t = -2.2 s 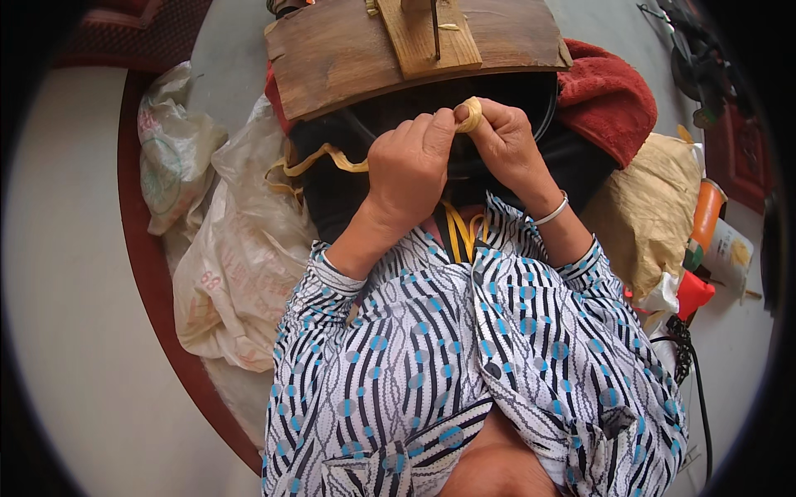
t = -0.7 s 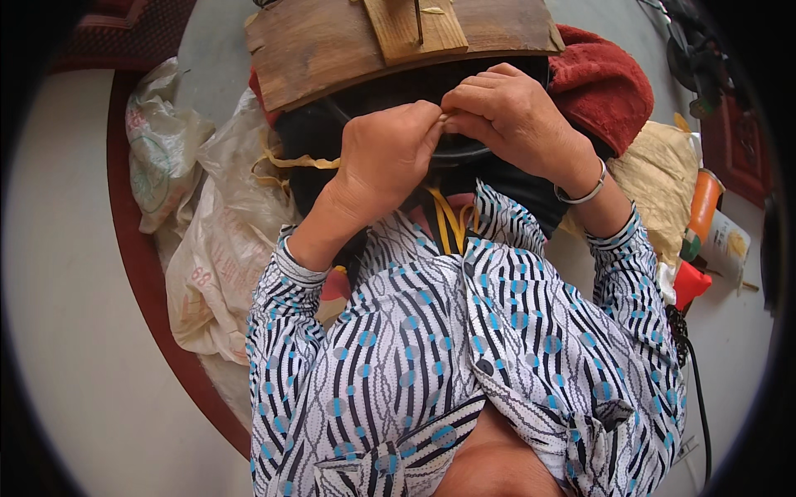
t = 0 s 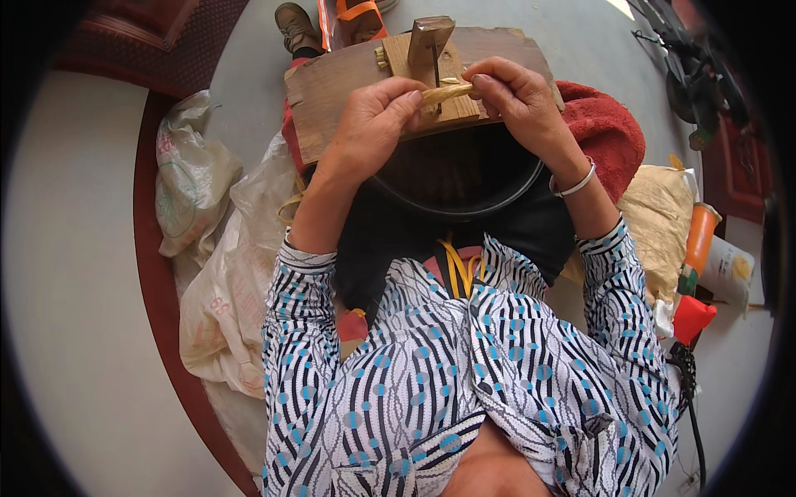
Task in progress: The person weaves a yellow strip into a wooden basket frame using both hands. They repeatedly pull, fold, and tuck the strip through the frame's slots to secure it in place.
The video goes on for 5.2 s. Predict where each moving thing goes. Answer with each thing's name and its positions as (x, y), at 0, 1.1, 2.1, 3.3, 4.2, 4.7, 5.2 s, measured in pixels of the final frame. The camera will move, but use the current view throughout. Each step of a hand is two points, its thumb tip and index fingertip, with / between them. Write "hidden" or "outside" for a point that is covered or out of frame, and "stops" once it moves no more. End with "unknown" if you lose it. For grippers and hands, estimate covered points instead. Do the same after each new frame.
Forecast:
yellow strip: (445, 92) (428, 184) (457, 170) (452, 178) (448, 119) (411, 88) (444, 151)
left hand: (419, 94)/(429, 97) (415, 117)/(411, 127) (446, 180)/(447, 155) (441, 192)/(437, 179) (425, 126)/(434, 122) (403, 83)/(394, 81) (435, 135)/(430, 142)
right hand: (476, 80)/(465, 80) (445, 190)/(451, 190) (456, 162)/(438, 171) (467, 181)/(479, 175) (478, 116)/(474, 112) (468, 85)/(467, 79) (438, 132)/(458, 134)

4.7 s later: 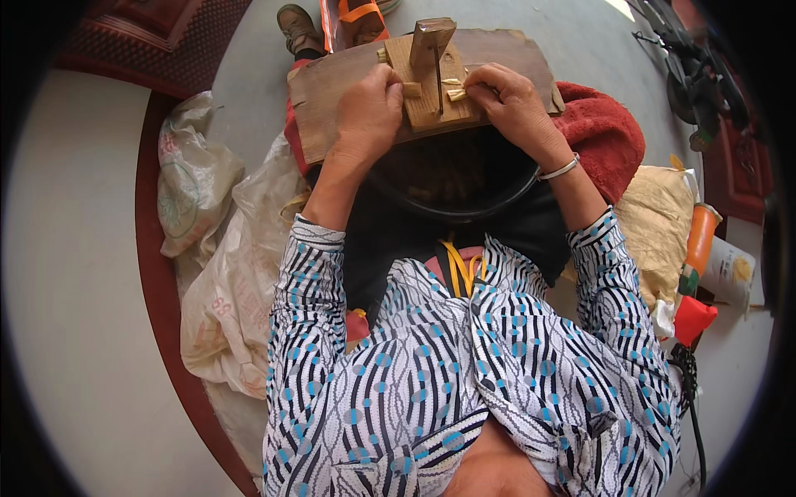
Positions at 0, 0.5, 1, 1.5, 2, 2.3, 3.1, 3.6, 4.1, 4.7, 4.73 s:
yellow strip: (413, 91) (446, 154) (490, 152) (445, 149) (455, 176) (454, 172) (457, 175) (463, 292) (448, 269) (458, 181) (458, 181)
left hand: (405, 86)/(396, 84) (436, 137)/(431, 145) (444, 148)/(462, 150) (444, 171)/(446, 169) (443, 186)/(447, 158) (453, 186)/(455, 152) (445, 169)/(462, 181) (436, 289)/(471, 260) (459, 454)/(494, 408) (430, 199)/(430, 187) (433, 198)/(433, 187)
right hand: (469, 88)/(468, 82) (439, 135)/(459, 137) (469, 162)/(443, 142) (452, 144)/(454, 139) (460, 173)/(433, 181) (453, 176)/(441, 171) (467, 155)/(456, 155) (500, 143)/(477, 135) (500, 158)/(478, 153) (511, 155)/(496, 133) (503, 160)/(491, 135)

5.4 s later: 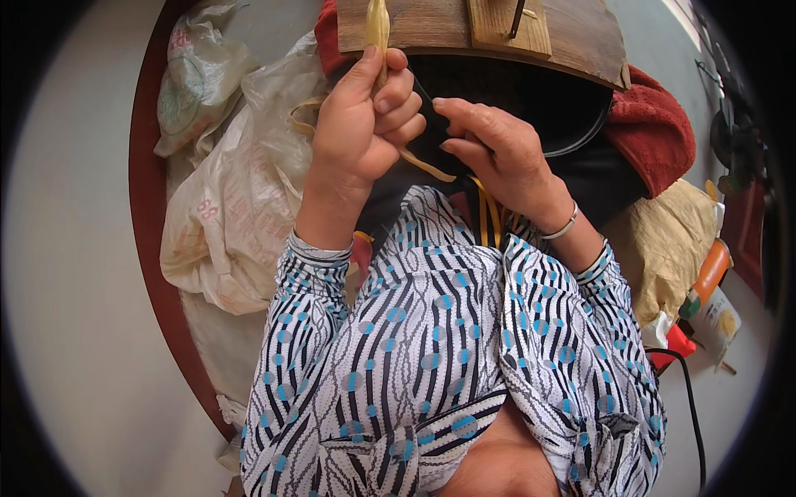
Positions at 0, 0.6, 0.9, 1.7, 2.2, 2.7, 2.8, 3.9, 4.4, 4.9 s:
yellow strip: (378, 56) (466, 80) (467, 101) (478, 104) (485, 95) (496, 106) (496, 104) (503, 67) (496, 78) (518, 26)
left hand: (367, 46)/(398, 61) (439, 119)/(437, 109) (458, 117)/(448, 101) (464, 93)/(462, 68) (484, 102)/(479, 99) (449, 66)/(466, 77) (482, 82)/(492, 77) (482, 80)/(467, 94) (492, 44)/(492, 31) (489, 21)/(490, 17)
right hand: (455, 140)/(444, 102) (459, 126)/(454, 113) (482, 88)/(482, 79) (495, 102)/(470, 87) (506, 101)/(484, 81) (521, 117)/(523, 103) (518, 112)/(521, 99) (540, 93)/(548, 86) (539, 93)/(544, 85) (555, 42)/(555, 35)

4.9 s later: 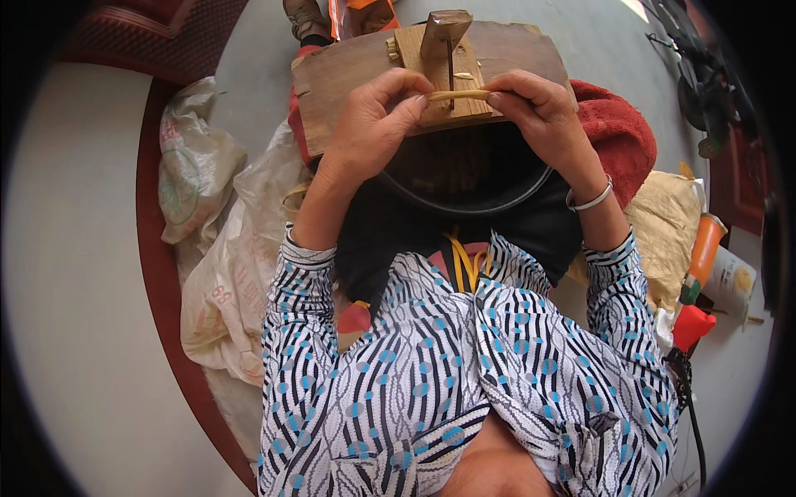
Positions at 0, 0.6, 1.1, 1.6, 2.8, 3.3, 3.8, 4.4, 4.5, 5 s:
yellow strip: (455, 94) (456, 90) (474, 109) (461, 86) (490, 123) hidden hidden hidden hidden hidden
long yellow strip: hidden hidden hidden hidden hidden hidden hidden (307, 240) (314, 255) (405, 253)
left hand: (428, 99)/(429, 93) (431, 88)/(425, 82) (446, 109)/(446, 102) (440, 87)/(442, 86) outside (290, 168)/(296, 168) (312, 170)/(311, 173) (329, 253)/(326, 254) (336, 272)/(336, 266) (534, 401)/(511, 387)
right hand: (491, 99)/(490, 91) (480, 86)/(484, 80) (492, 92)/(474, 96) (482, 87)/(476, 83) (501, 120)/(478, 107) (463, 182)/(459, 167) (460, 179)/(459, 168) (407, 256)/(371, 216) (389, 264)/(348, 231) (445, 235)/(433, 224)

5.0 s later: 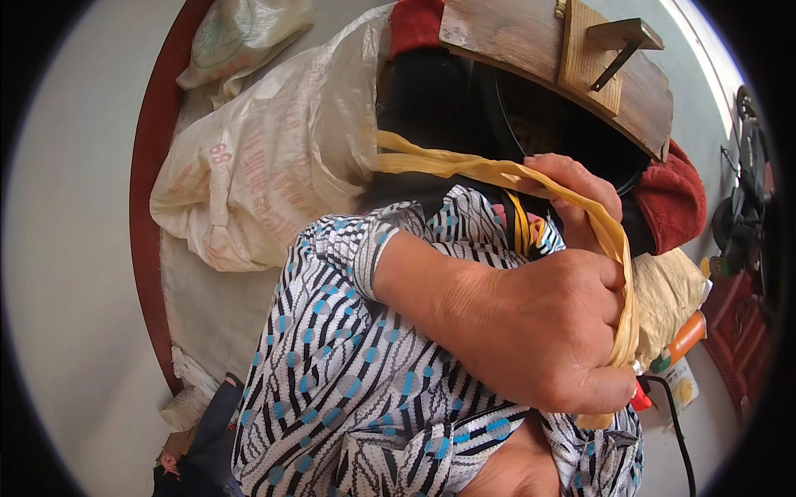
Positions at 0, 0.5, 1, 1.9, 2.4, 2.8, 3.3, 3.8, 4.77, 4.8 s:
long yellow strip: (522, 178) (527, 131) (447, 120) (593, 169) (582, 176) (621, 126) (590, 139) (589, 124) (577, 136) (577, 139)
left hand: (587, 390)/(584, 367) (284, 57)/(332, 43) (566, 249)/(590, 185) (557, 172)/(558, 173) (583, 120)/(578, 130) (622, 147)/(621, 141) (572, 136)/(589, 120) (595, 138)/(587, 114) (563, 127)/(552, 126) (561, 129)/(549, 131)
right hand: (558, 186)/(543, 169) (649, 244)/(654, 236) (551, 223)/(552, 211) (635, 178)/(635, 178) (584, 177)/(566, 155) (616, 118)/(615, 101) (589, 127)/(568, 127) (587, 128)/(576, 116) (584, 157)/(585, 140) (585, 161)/(586, 148)

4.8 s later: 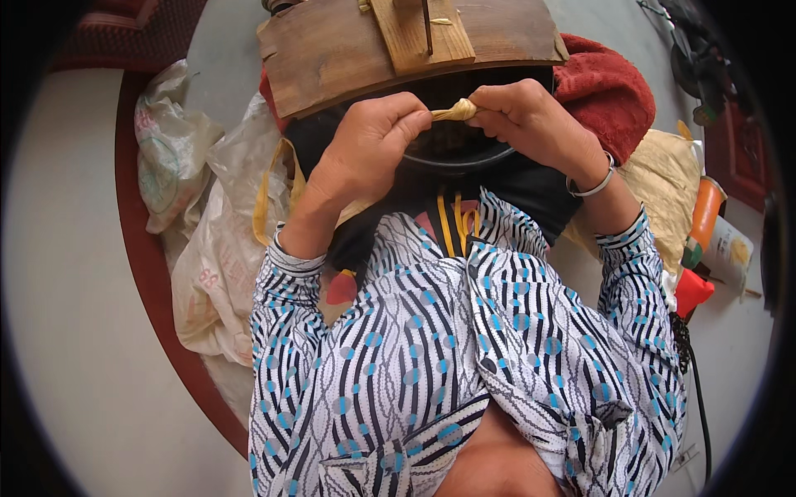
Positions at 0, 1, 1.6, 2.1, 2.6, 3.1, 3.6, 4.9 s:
long yellow strip: (453, 112) (421, 28) (442, 84) (478, 63) (459, 94) (459, 116) (466, 97) (444, 32)
left hand: (427, 118)/(422, 125) (393, 21)/(391, 23) (423, 74)/(432, 93) (493, 90)/(497, 74) (444, 109)/(441, 96) (462, 127)/(458, 88) (462, 98)/(467, 107) (404, 35)/(411, 38)
right hand: (476, 124)/(472, 111) (460, 25)/(456, 24) (444, 58)/(467, 65) (477, 48)/(458, 33) (456, 90)/(466, 96) (467, 108)/(443, 109) (472, 77)/(466, 75) (493, 34)/(494, 48)

